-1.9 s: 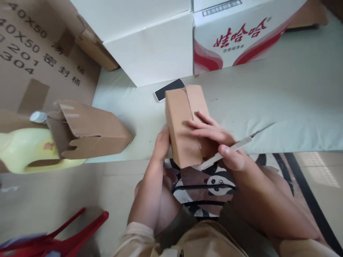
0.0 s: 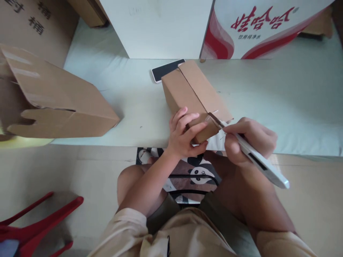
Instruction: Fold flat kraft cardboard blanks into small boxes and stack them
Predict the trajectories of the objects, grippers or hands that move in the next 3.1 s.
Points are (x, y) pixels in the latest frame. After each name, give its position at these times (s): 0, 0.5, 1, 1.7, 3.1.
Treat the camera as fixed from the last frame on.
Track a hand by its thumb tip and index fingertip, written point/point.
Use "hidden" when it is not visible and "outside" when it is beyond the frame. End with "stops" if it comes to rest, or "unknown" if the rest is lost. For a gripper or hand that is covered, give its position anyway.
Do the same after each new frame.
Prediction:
white utility knife: (251, 153) (242, 152) (232, 155) (231, 156) (277, 141)
left hand: (209, 146)/(206, 125) (204, 141)/(199, 125) (201, 141)/(201, 125) (202, 142)/(201, 125) (197, 143)/(194, 126)
right hand: (226, 134)/(224, 138) (222, 136)/(219, 139) (219, 138)/(215, 145) (217, 142)/(217, 149) (246, 123)/(249, 117)

